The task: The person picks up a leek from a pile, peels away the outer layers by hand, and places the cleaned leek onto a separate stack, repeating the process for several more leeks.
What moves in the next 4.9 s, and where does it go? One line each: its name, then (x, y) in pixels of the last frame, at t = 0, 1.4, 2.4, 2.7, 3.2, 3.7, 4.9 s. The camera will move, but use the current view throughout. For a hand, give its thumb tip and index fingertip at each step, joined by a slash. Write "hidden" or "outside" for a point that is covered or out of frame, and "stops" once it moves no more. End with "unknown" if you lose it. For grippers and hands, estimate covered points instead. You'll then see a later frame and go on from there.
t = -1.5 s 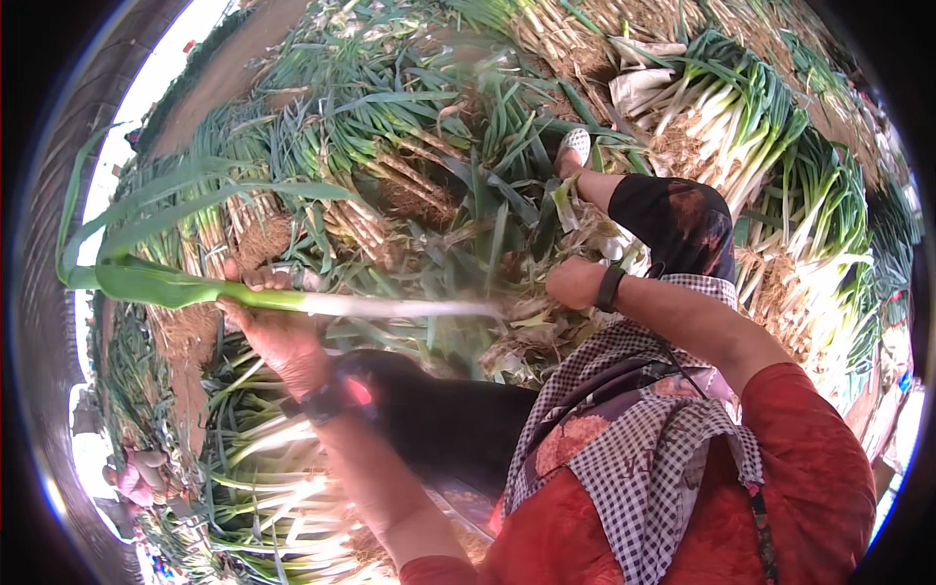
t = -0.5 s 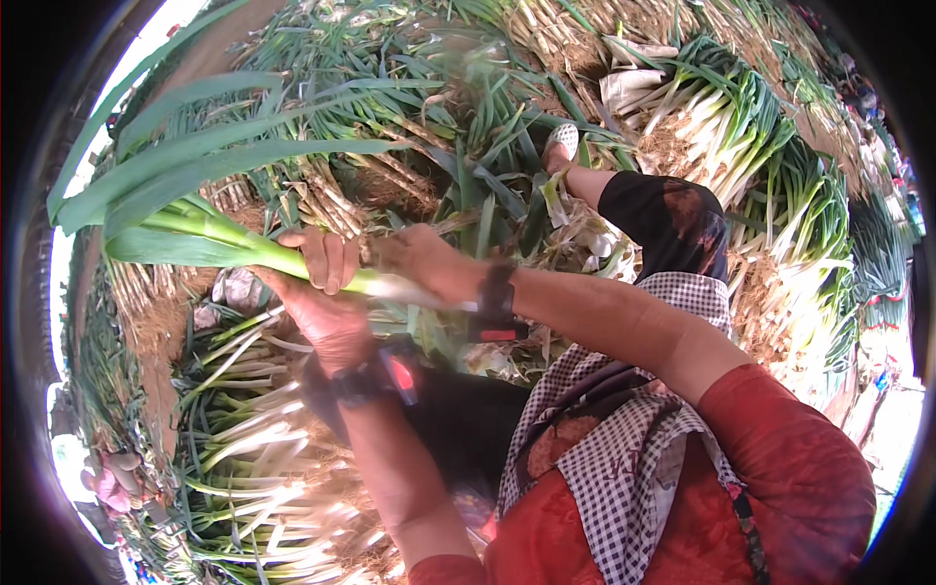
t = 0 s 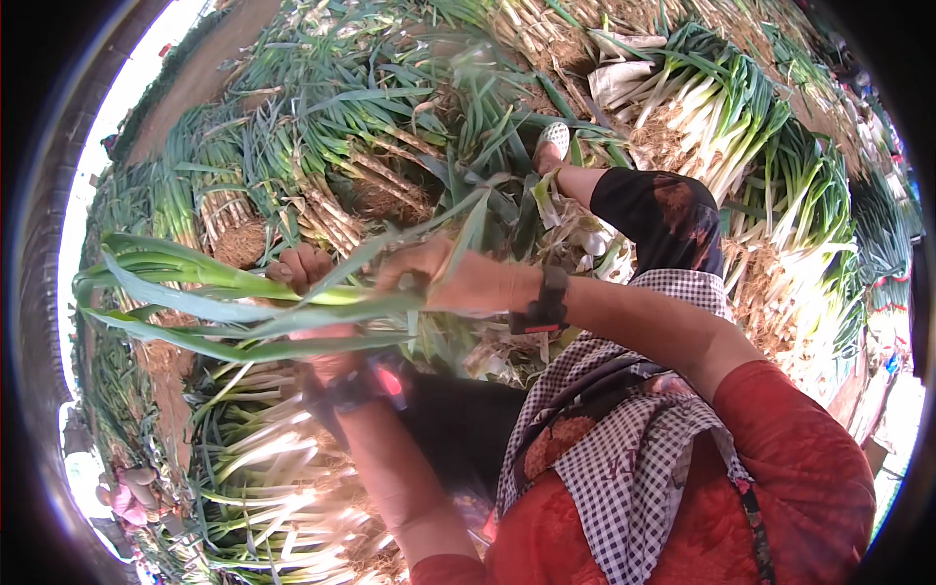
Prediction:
long leek with white stalk and drooping green leaves: (278, 290) (300, 270) (317, 291) (299, 280) (285, 314) (270, 364) (263, 376)
left hand: (256, 282)/(282, 270) (250, 275)/(282, 242) (256, 271)/(258, 226) (266, 265)/(270, 219) (239, 311)/(245, 270) (204, 386)/(205, 373) (195, 406)/(195, 398)
right hand: (411, 310)/(389, 292) (419, 305)/(418, 298) (450, 288)/(442, 271) (416, 300)/(401, 282) (424, 290)/(422, 304) (540, 275)/(541, 271) (541, 255)/(536, 250)

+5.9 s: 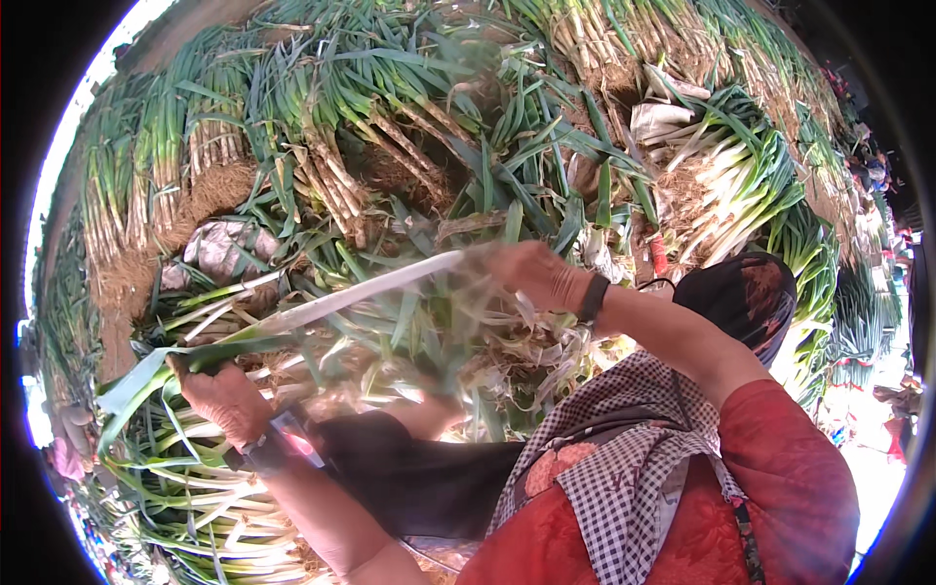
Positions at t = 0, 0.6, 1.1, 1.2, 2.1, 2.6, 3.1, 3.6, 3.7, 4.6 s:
long leek with white stalk and drooping green leaves: (271, 326) (281, 322) (245, 328) (255, 304) (328, 271) (349, 266) (335, 220) (322, 216) (316, 223) (302, 239)
left hand: (197, 340)/(202, 337) (222, 344)/(213, 327) (180, 373)/(184, 362) (173, 355)/(178, 343) (247, 262)/(260, 232) (281, 250)/(300, 215) (347, 237)/(332, 204) (361, 238)/(346, 211) (304, 238)/(310, 212) (283, 259)/(306, 224)
right hand: (504, 286)/(495, 277) (424, 291)/(394, 257) (584, 176)/(578, 178) (577, 182)/(573, 178) (399, 284)/(416, 269) (501, 108)/(493, 129) (449, 282)/(445, 262) (451, 274)/(441, 247) (449, 287)/(437, 267) (439, 324)/(424, 334)

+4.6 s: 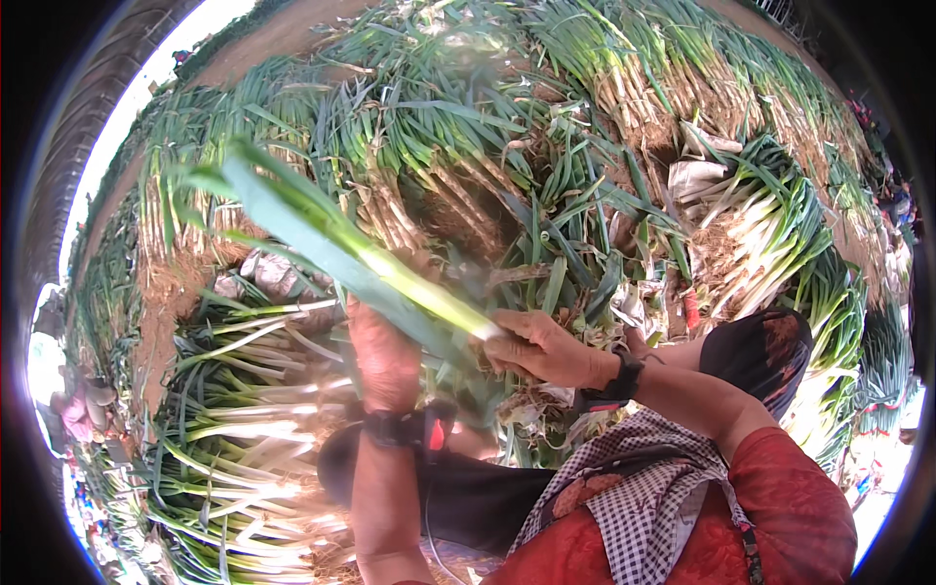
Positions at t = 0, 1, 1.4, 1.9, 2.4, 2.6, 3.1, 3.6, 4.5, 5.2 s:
long leek with white stalk and drooping green leaves: (383, 266) (386, 251) (386, 250) (398, 230) (431, 222) (442, 223) (418, 230) (391, 282) (381, 291) (387, 282)
left hand: (365, 280)/(385, 255) (398, 285)/(412, 275) (399, 292)/(407, 286) (423, 290)/(410, 256) (469, 316)/(478, 304) (468, 295)/(471, 283) (437, 282)/(437, 281) (446, 300)/(447, 277) (339, 277)/(359, 240) (356, 270)/(372, 239)
right hand: (492, 351)/(478, 359) (483, 340)/(476, 317) (486, 350)/(480, 343) (484, 333)/(475, 313) (503, 318)/(489, 331) (498, 319)/(497, 322) (490, 328)/(493, 327) (485, 367)/(476, 357) (517, 298)/(517, 299) (577, 227)/(568, 252)

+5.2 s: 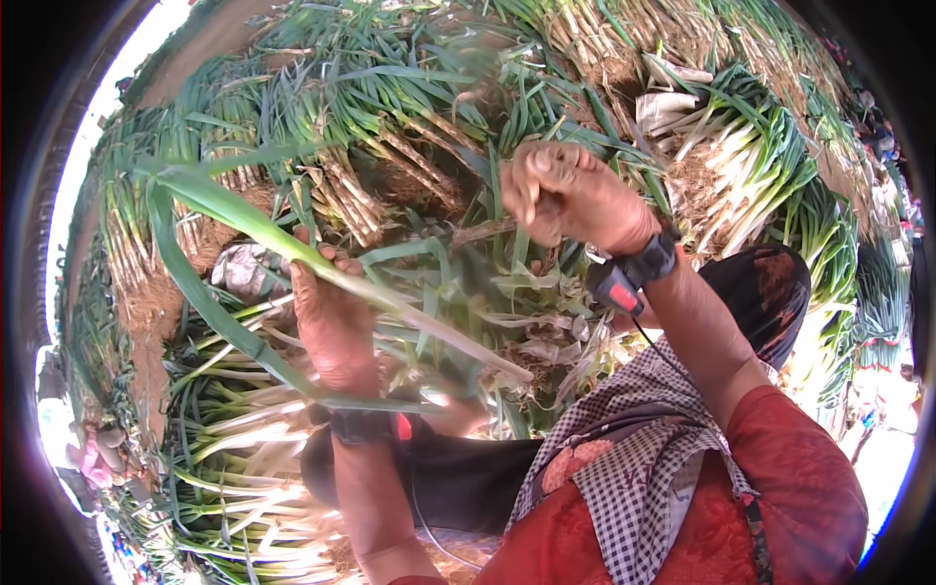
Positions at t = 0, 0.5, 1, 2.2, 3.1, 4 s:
long leek with white stalk and drooping green leaves: (329, 272) (347, 266) (331, 279) (363, 267) (271, 335) (320, 304)
left hand: (292, 267)/(307, 230) (300, 260)/(320, 220) (284, 266)/(296, 236) (317, 248)/(324, 214) (191, 376)/(202, 364) (226, 322)/(246, 311)
right hand: (520, 178)/(514, 208) (409, 300)/(407, 282) (483, 261)/(488, 251) (450, 195)/(451, 196) (601, 216)/(595, 209) (615, 182)/(609, 175)

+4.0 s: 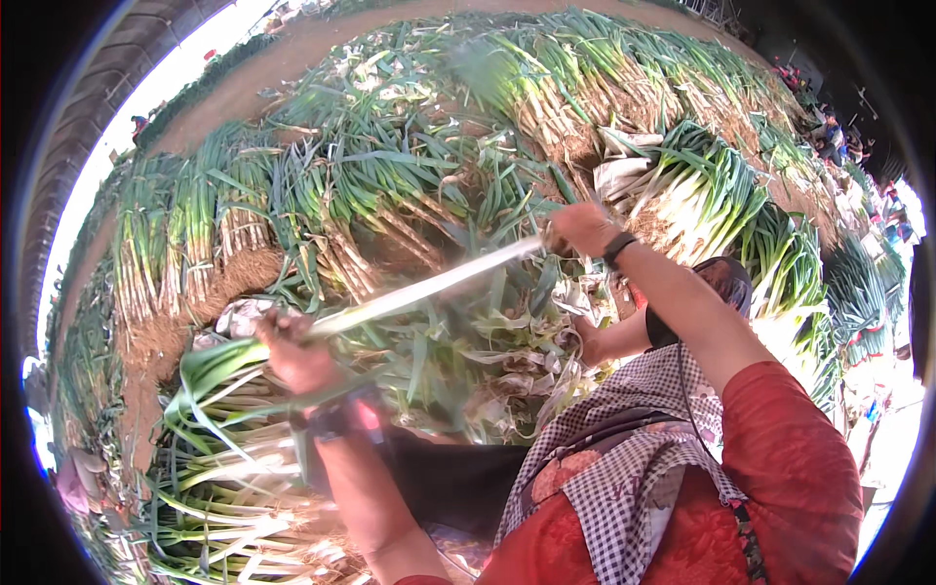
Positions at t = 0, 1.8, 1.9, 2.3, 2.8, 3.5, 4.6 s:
long leek with white stalk and drooping green leaves: (329, 325) (340, 345) (417, 301) (765, 176) hidden hidden hidden
thick leek with broad green leaves: hidden hidden hidden hidden hidden (400, 189) (397, 224)
left hand: (247, 328)/(266, 323) (275, 341)/(246, 308) (308, 274)/(295, 254) (743, 215)/(731, 213) (428, 187)/(436, 195) (355, 302)/(372, 306) (364, 276)/(374, 279)
right hand: (568, 233)/(563, 229) (512, 337)/(509, 324) (536, 367)/(535, 360) (746, 286)/(745, 284) (737, 256)/(733, 249) (448, 255)/(450, 258) (465, 328)/(470, 336)

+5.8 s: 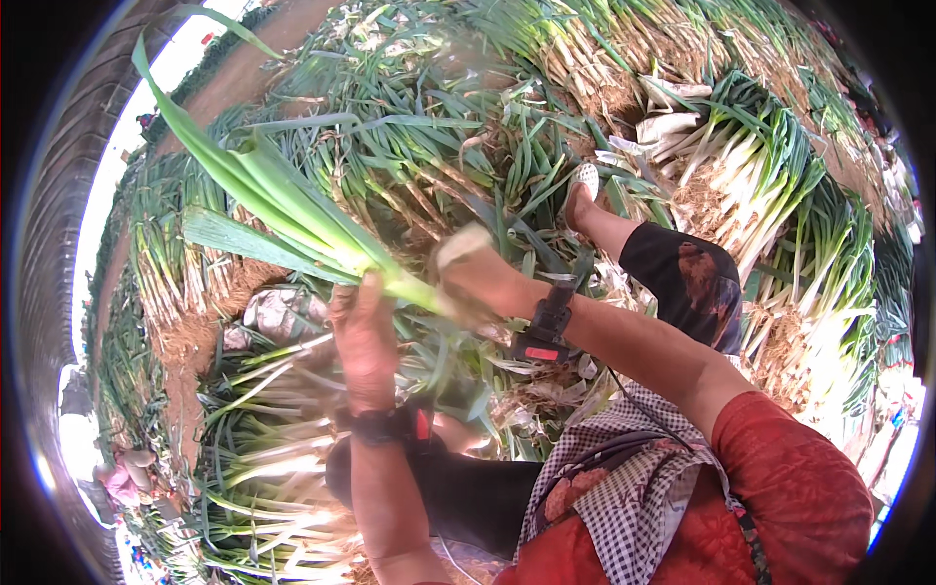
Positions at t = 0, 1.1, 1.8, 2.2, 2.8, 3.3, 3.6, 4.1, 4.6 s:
thick leek with broad green leaves: (373, 271) (367, 272) (340, 304) (327, 302) (305, 309) (293, 347) (306, 324) (313, 327) (315, 333)
left hand: (369, 277)/(367, 264) (363, 283)/(351, 243) (376, 293)/(414, 248) (369, 289)/(381, 254) (271, 308)/(301, 262) (213, 346)/(236, 282) (240, 326)/(259, 292) (256, 329)/(261, 294) (233, 348)/(241, 326)
right hand: (444, 280)/(432, 277) (480, 358)/(488, 357) (485, 357)/(474, 373) (445, 357)/(446, 348) (453, 381)/(434, 373) (538, 390)/(534, 386) (429, 352)/(427, 330) (439, 356)/(443, 340) (568, 318)/(554, 304)

